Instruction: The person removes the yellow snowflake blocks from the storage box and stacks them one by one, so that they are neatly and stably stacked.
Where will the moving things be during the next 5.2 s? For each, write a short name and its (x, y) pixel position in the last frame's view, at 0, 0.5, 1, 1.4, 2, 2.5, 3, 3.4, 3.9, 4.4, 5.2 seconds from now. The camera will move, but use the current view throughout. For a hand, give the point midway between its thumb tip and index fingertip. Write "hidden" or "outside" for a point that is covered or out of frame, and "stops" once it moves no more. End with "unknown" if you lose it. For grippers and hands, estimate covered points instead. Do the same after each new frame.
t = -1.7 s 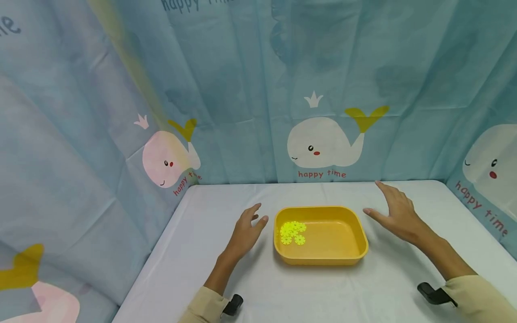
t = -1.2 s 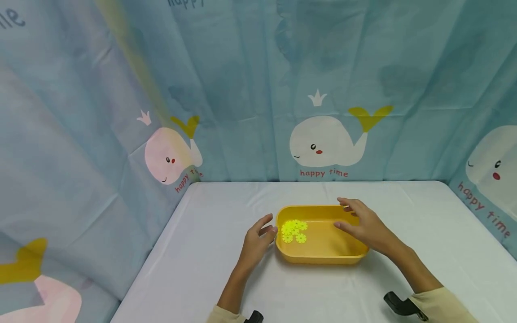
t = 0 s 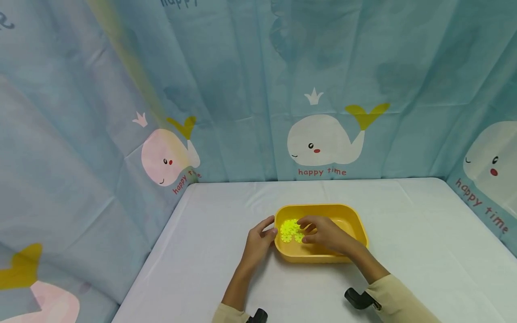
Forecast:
yellow snowflake block: (299, 238) (300, 239) (299, 240) (300, 241) (302, 241) (314, 230) (335, 222) (351, 219) (364, 218) (373, 224) (377, 232)
right hand: (295, 234) (294, 238) (294, 241) (295, 243) (300, 240) (315, 230) (335, 220) (354, 217) (366, 217) (376, 224) (381, 230)

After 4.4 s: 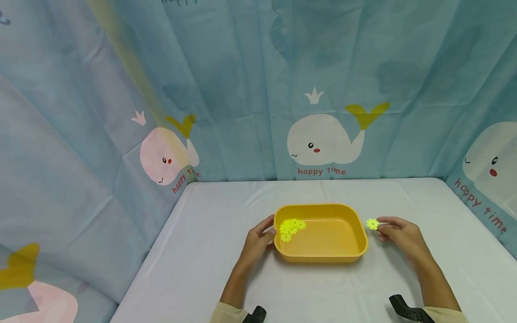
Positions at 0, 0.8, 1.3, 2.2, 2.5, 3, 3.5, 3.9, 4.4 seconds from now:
right hand: (375, 224) (381, 230) (382, 229) (354, 211) (339, 213) (322, 217) (313, 221) (308, 222) (302, 225)

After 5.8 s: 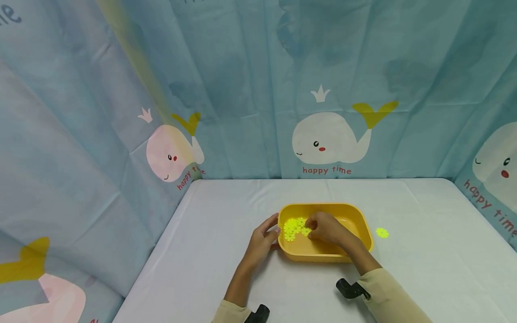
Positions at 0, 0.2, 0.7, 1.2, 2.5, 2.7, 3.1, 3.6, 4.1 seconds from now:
yellow snowflake block: (306, 231) (306, 232) (307, 232) (307, 233) (343, 218) (353, 217) (367, 219) (379, 223) (383, 229)
right hand: (303, 234) (303, 235) (304, 235) (306, 235) (343, 218) (352, 217) (368, 219) (382, 222) (389, 228)

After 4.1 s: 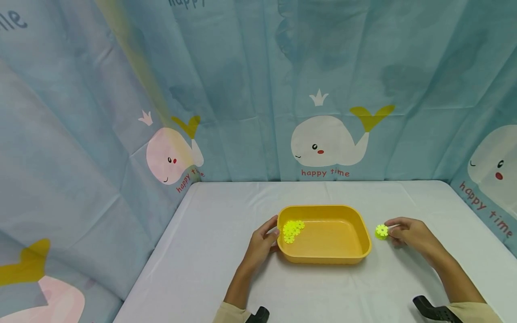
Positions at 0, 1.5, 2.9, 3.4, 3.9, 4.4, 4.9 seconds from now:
right hand: (386, 229) (381, 231) (354, 214) (333, 216) (315, 219) (307, 222) (300, 225)

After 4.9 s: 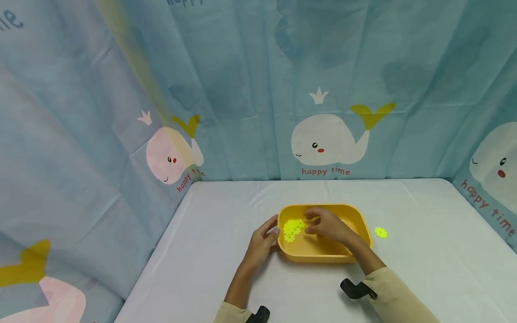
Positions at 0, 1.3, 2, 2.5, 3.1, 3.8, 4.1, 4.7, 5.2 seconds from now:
yellow snowflake block: (301, 223) (300, 226) (299, 226) (298, 226) (302, 225) (319, 219) (329, 215) (352, 215) (368, 216)
right hand: (300, 225) (295, 230) (294, 231) (293, 231) (297, 230) (314, 224) (325, 220) (348, 218) (364, 219)

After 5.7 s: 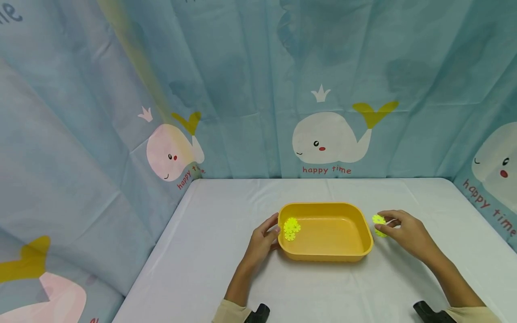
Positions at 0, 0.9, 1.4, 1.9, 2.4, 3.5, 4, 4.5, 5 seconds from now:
yellow snowflake block: (379, 220) (382, 228) stops
right hand: (374, 223) (380, 230) (380, 233) (380, 234) (381, 235) (367, 211) (341, 212) (317, 218) (302, 224)

